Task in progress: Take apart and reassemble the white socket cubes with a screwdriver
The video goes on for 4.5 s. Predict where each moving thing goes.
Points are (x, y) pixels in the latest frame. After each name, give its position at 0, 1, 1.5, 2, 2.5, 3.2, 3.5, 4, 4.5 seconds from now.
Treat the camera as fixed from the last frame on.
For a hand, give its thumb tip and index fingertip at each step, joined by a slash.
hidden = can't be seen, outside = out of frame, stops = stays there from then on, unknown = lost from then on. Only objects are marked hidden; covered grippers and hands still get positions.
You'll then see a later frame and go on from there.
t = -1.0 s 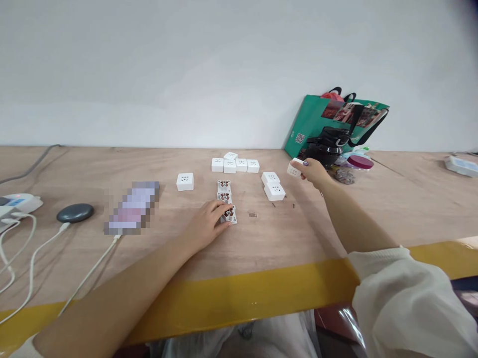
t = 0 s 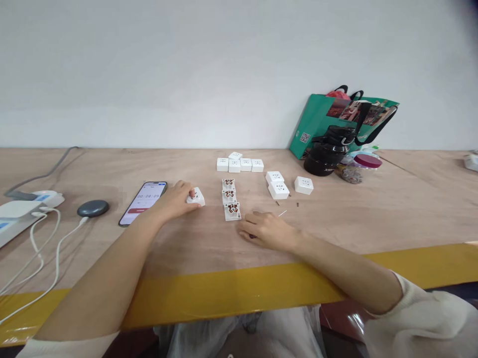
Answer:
purple-handled screwdriver: (275, 217) (268, 214) (268, 213) (261, 213) (254, 212) (257, 210) stops
white socket cover: (196, 197) (248, 233) stops
left hand: (199, 203)/(193, 199) (253, 249)/(249, 226) (255, 250)/(252, 230) (252, 236)/(252, 237) (254, 249)/(253, 229) stops
right hand: (242, 231)/(243, 233) (271, 188)/(272, 206) (258, 196)/(260, 208) (265, 203)/(254, 190) (260, 206)/(253, 200) (260, 208)/(251, 190) (259, 208)/(252, 192) (258, 212)/(253, 192) (253, 211)/(253, 191)

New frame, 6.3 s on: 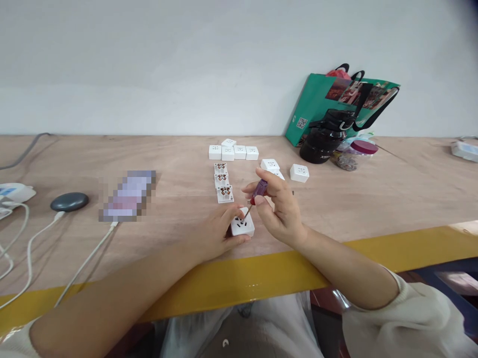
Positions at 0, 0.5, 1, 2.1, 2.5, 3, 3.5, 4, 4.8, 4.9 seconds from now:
purple-handled screwdriver: (255, 197) (258, 198) (251, 214) (312, 184) (315, 173) (288, 183) (256, 208) (276, 184) (248, 227) (249, 227)
white socket cover: (243, 224) (242, 223) (232, 207) (291, 173) (299, 173) (301, 169) stops
white socket cover: (277, 175) (277, 175) (277, 175) (277, 175) (277, 175) (277, 175) (277, 175) (273, 177) (232, 217) (231, 220)
socket base with metal contacts: hidden hidden (240, 230) (230, 215) (230, 213) (229, 212) (228, 212) (229, 211) hidden hidden
left hand: (246, 237)/(244, 219) (247, 236)/(243, 218) (233, 202)/(233, 201) (233, 222)/(239, 208) (233, 221)/(239, 207) (232, 212)/(230, 197) (194, 188)/(193, 192) (226, 223)/(222, 202) (236, 234)/(235, 198) (235, 236)/(235, 200)
right hand: (257, 199)/(254, 173) (260, 199)/(255, 177) (236, 221)/(227, 198) (295, 163)/(299, 172) (306, 176)/(304, 171) (278, 183)/(274, 184) (249, 207)/(249, 210) (265, 183)/(274, 175) (228, 231)/(236, 212) (232, 233)/(235, 211)

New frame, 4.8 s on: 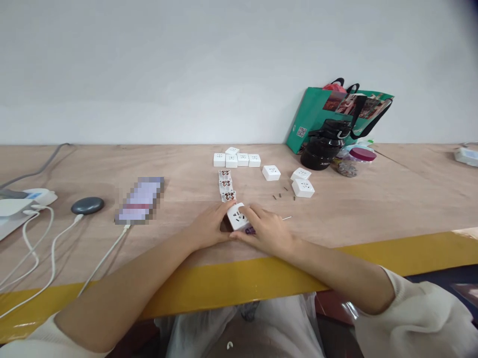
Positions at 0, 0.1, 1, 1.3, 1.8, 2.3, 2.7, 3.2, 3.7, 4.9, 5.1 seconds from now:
purple-handled screwdriver: (252, 230) (253, 230) (284, 192) (276, 196) (260, 218) (259, 221) (259, 222) (259, 224) (281, 203) (260, 208) (261, 206)
white socket cover: (238, 216) (238, 218) (241, 222) (242, 224) (244, 227) stops
small metal screw: (274, 197) (274, 197) hidden hidden (243, 222) hidden hidden hidden hidden hidden hidden
left hand: (240, 237)/(238, 202) (240, 238)/(239, 204) (239, 237)/(240, 211) (241, 241)/(242, 212) (244, 245)/(244, 215) (244, 244)/(245, 215) (243, 244)/(245, 214) (243, 242)/(246, 215) (243, 243)/(248, 223) (245, 245)/(246, 229) (245, 244)/(247, 229)
right hand: (232, 234)/(240, 216) (236, 235)/(239, 215) (277, 193)/(278, 197) (275, 197)/(272, 201) (246, 223)/(243, 228) (249, 224)/(248, 230) (248, 224)/(246, 231) (250, 225)/(247, 232) (274, 186)/(273, 200) (262, 193)/(247, 187) (259, 198)/(253, 184)

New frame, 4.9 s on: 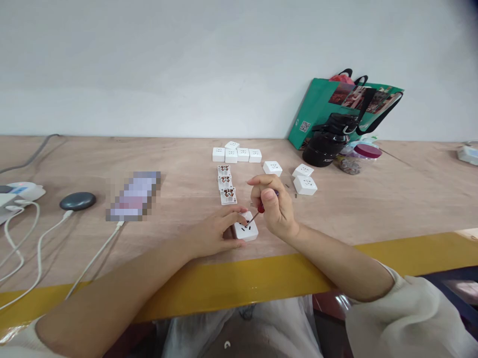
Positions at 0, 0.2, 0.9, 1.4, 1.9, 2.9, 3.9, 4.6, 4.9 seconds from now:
purple-handled screwdriver: (261, 208) (263, 206) (257, 204) (256, 202) (254, 202) (252, 200) stops
right hand: (265, 192)/(248, 185) (261, 197)/(254, 181) (256, 196)/(254, 185) (252, 199)/(253, 187) (255, 198)/(253, 186) (251, 206)/(254, 180) (255, 202)/(249, 177) (251, 200)/(248, 177) (255, 200)/(253, 180)

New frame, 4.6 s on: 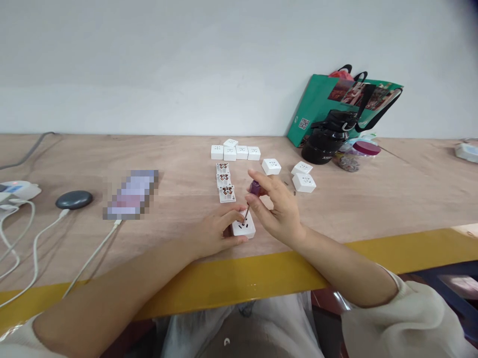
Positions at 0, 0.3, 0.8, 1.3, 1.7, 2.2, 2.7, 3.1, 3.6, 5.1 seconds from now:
purple-handled screwdriver: (252, 196) (252, 195) (252, 198) (252, 199) (253, 200) (251, 199) (277, 183) (278, 169) (270, 171) (246, 221)
white socket cover: (244, 225) (244, 225) (244, 225) (244, 225) (244, 225) (244, 224) (242, 224) (210, 221) (190, 179) (187, 180)
white socket cover: (272, 166) (272, 166) (272, 166) (272, 166) (272, 166) (272, 166) (272, 166) (269, 166) (264, 167) (226, 212)
socket base with metal contacts: (227, 193) (227, 193) (227, 193) (227, 193) (227, 193) (227, 193) (227, 193) (227, 193) (227, 193) (226, 227)
left hand: (245, 240)/(243, 226) (244, 239)/(242, 227) (245, 238)/(242, 226) (245, 239)/(243, 225) (245, 239)/(243, 224) (244, 238)/(244, 224) (242, 239)/(246, 221) (204, 227)/(213, 217) (193, 187)/(198, 177) (226, 230)/(230, 200)
right hand: (249, 197)/(246, 174) (254, 198)/(251, 177) (248, 200)/(248, 184) (255, 197)/(246, 181) (259, 197)/(253, 180) (253, 199)/(247, 181) (278, 180)/(272, 162) (273, 169)/(274, 161) (266, 170)/(268, 165) (234, 227)/(225, 201)

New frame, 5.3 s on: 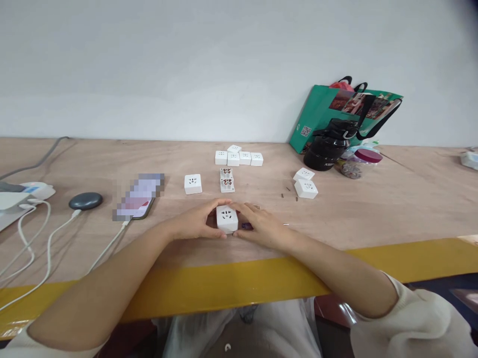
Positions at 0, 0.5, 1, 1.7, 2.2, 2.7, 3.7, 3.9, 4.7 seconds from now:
purple-handled screwdriver: (247, 226) (291, 189) (287, 190) (288, 189) (259, 209) (255, 213) (267, 198) (264, 200) (255, 198)
white socket cover: (227, 218) (234, 221) (239, 221) (238, 222) (240, 223) stops
small metal screw: (282, 195) hidden hidden hidden (239, 216) hidden hidden hidden hidden
left hand: (226, 236)/(233, 202) (232, 236)/(242, 212) (238, 235)/(244, 211) (239, 234)/(245, 211) (241, 235)/(245, 209) (241, 236)/(244, 209) (242, 237)/(245, 222) (242, 236)/(243, 223) (243, 236)/(239, 225)
right hand: (236, 235)/(226, 206) (288, 196)/(283, 195) (286, 192)/(285, 198) (285, 191)/(283, 195) (243, 216)/(241, 216) (241, 217)/(240, 221) (278, 171)/(272, 188) (274, 177)/(269, 191) (251, 195)/(251, 181)

